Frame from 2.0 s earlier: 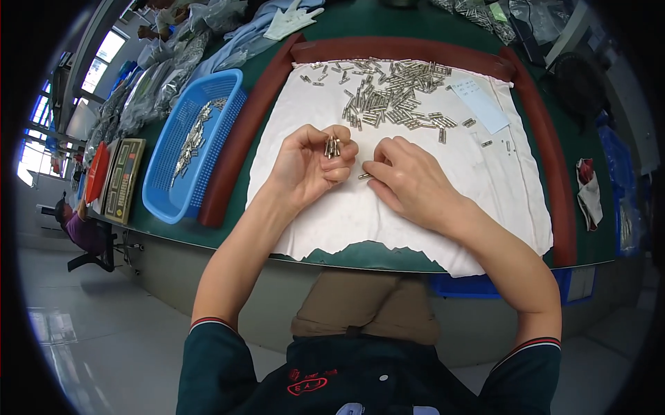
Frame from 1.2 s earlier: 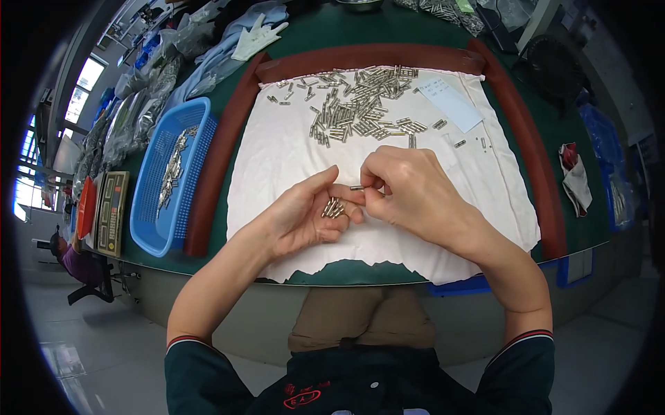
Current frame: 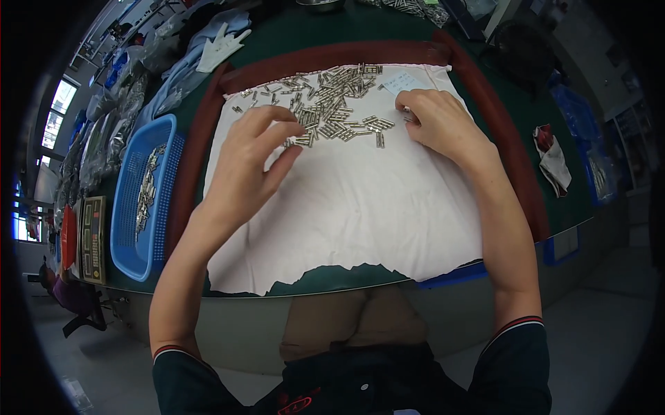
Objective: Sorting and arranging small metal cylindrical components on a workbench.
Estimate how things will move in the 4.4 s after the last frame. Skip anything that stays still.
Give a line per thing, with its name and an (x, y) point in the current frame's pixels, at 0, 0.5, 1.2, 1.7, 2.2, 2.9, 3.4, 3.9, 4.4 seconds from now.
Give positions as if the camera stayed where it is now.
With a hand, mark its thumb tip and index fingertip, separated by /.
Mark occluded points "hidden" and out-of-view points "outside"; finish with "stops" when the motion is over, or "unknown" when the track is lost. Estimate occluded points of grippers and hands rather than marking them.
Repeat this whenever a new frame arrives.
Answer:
bunch of small metal cylinders: (355, 129) (375, 135) (336, 181) (333, 186) stops
left hand: (284, 151)/(290, 133) (374, 141)/(369, 129) (330, 199)/(328, 187) (319, 199)/(319, 191) (313, 180)/(319, 169) (310, 181)/(315, 167) (313, 201)/(314, 194) (310, 211)/(320, 199) (305, 232)/(330, 208)
right hand: (411, 119)/(409, 115) (392, 123)/(392, 121) (342, 170)/(344, 169) (353, 188)/(357, 186) (384, 171)/(387, 165) (344, 166)/(339, 161) (357, 185)/(359, 181) (356, 189)/(348, 188) (361, 204)/(362, 205)

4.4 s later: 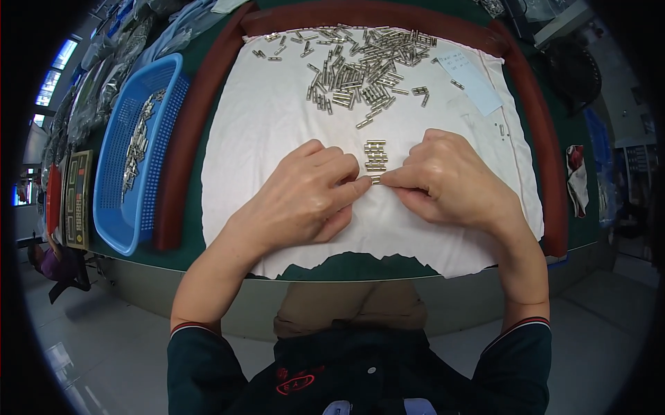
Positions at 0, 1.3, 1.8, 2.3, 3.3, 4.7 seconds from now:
left hand: (330, 207)/(366, 185) (331, 199)/(366, 178) (329, 182)/(366, 158) (324, 173)/(360, 149) (345, 177)/(362, 149) (354, 176)/(354, 159)
right hand: (403, 187)/(403, 188) (408, 188)/(407, 188) (410, 174)/(410, 174) (408, 168)/(393, 161) (412, 144)/(401, 138) (403, 116)/(398, 113)

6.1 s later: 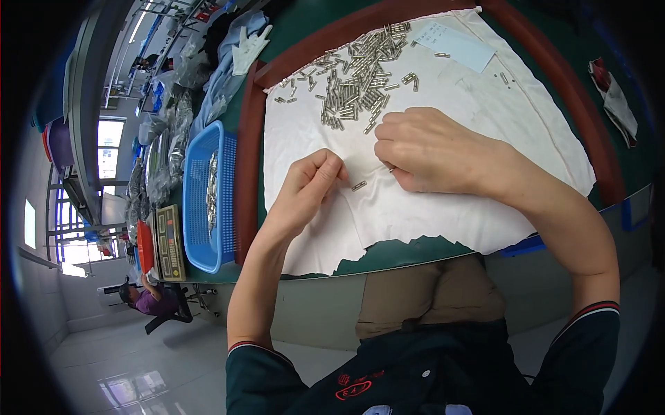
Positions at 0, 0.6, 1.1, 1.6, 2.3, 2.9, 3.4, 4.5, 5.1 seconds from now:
bunch of small metal cylinders: hidden (343, 182) (179, 186) hidden hidden hidden hidden hidden hidden
bunch of small metal cylinders: hidden hidden hidden hidden hidden (385, 132) (386, 147) stops
left hand: (339, 162)/(340, 176) (339, 157)/(354, 174) (170, 164)/(181, 172) (292, 220)/(274, 176) (361, 143)/(356, 129) (380, 143)/(375, 135) (375, 162)/(366, 139) (373, 161)/(370, 136) (370, 154)/(368, 135)
right hand: (401, 160)/(402, 161) (365, 180)/(366, 178) (373, 272)/(345, 215) (378, 218)/(366, 192) (401, 93)/(396, 94) (392, 107)/(387, 99) (389, 130)/(395, 125) (406, 114)/(410, 106) (410, 148)/(414, 142)

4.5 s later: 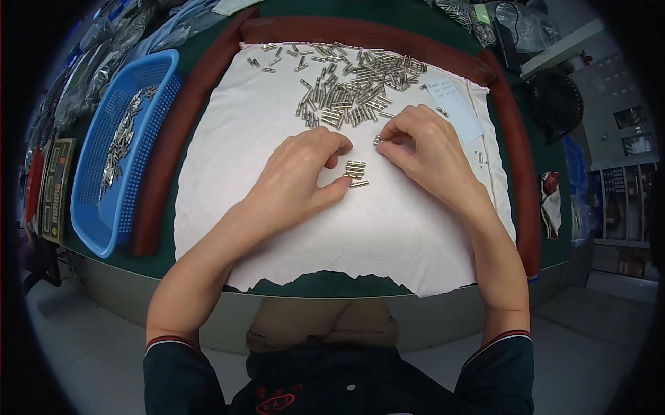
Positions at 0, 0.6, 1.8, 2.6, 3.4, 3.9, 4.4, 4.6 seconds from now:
left hand: (334, 180)/(340, 152) (330, 171)/(341, 151) (321, 160)/(320, 155) (321, 159)/(319, 154) (322, 158)/(321, 153) (322, 157)/(322, 152) (315, 176)/(343, 165) (302, 202)/(341, 189)
right hand: (383, 146)/(389, 141) (377, 182)/(384, 178) (363, 162)/(392, 170) (357, 169)/(388, 177) (364, 152)/(392, 162) (359, 158)/(387, 167) (382, 121)/(397, 134) (383, 119)/(394, 134)

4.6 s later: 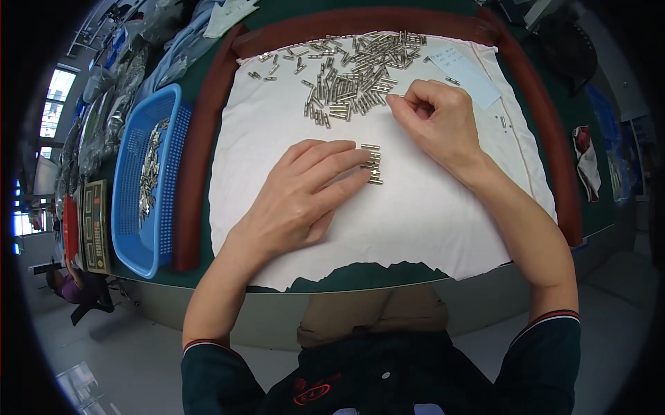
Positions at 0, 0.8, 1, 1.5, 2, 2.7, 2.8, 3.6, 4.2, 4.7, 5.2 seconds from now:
bunch of small metal cylinders: (371, 164) (369, 159) (367, 157) (367, 158) (366, 163) (372, 164) (374, 167) (362, 153) (350, 141) (349, 170) (321, 180)
left hand: (324, 199)/(359, 180) (321, 193)/(360, 171) (318, 187)/(358, 163) (296, 159)/(310, 142) (323, 167)/(331, 148) (357, 175)/(351, 154) (358, 172)/(353, 156) (364, 173)/(373, 153) (345, 153)/(340, 158) (341, 173)/(333, 168) (328, 169)/(333, 184)
right hand: (388, 101)/(405, 114) (389, 103)/(405, 116) (387, 109)/(394, 116) (394, 154)/(372, 155) (406, 120)/(391, 122) (403, 106)/(393, 110) (402, 106)/(393, 109) (411, 107)/(403, 112) (403, 147)/(397, 141) (372, 169)/(370, 170) (363, 169)/(368, 164)

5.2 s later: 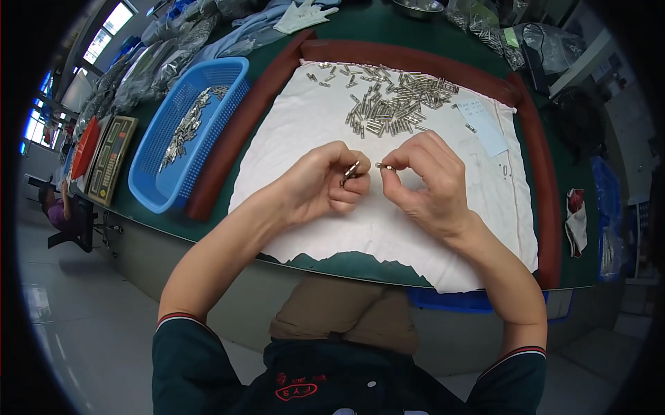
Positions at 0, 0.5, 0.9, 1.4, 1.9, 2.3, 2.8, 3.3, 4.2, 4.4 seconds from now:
blue plastic basket: (189, 134) (189, 134) (189, 134) (184, 128) (122, 163) (45, 199) (37, 184) (40, 168) (45, 139) (41, 144)
bunch of small metal cylinders: (350, 173) (202, 126) hidden hidden hidden hidden hidden hidden hidden hidden
left hand: (357, 167)/(358, 181) (213, 99)/(218, 113) (130, 147)/(112, 144) (172, 185)/(166, 170) (100, 212)/(108, 199) (37, 237)/(41, 230) unknown
right hand: (386, 175)/(392, 170) (413, 153)/(405, 145) (411, 157)/(403, 152) (411, 158)/(404, 157) (412, 157)/(405, 158) (427, 153)/(421, 154) (437, 157)/(431, 157) (435, 162)/(429, 159) stops

